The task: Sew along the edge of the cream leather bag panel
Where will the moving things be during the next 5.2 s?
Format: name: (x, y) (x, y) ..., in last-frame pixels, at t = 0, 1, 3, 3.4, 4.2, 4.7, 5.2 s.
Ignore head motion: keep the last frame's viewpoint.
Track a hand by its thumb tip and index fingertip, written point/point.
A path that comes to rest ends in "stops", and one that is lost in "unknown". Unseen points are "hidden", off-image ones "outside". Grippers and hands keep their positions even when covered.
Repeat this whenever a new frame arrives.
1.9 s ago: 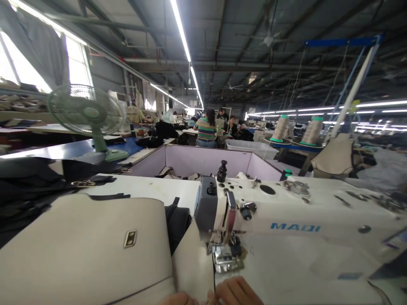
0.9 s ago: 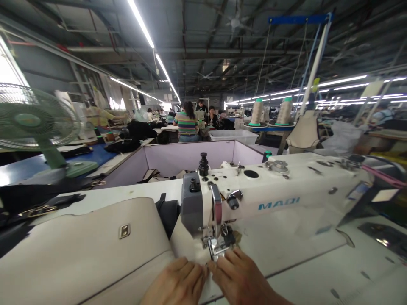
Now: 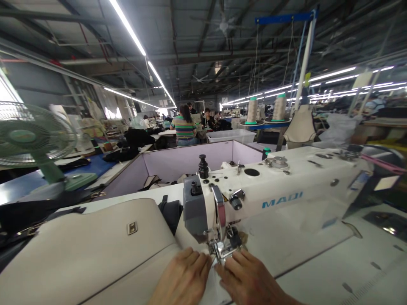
cream leather bag: (111, 250) (104, 257) hidden outside outside outside outside
left hand: (205, 276)/(207, 273) (201, 267)/(207, 262) outside outside/(149, 292) (101, 273)/(117, 219) (102, 275)/(128, 227) outside/(176, 271)
right hand: (224, 271)/(220, 276) (224, 275)/(217, 276) outside outside outside/(159, 268) outside outside

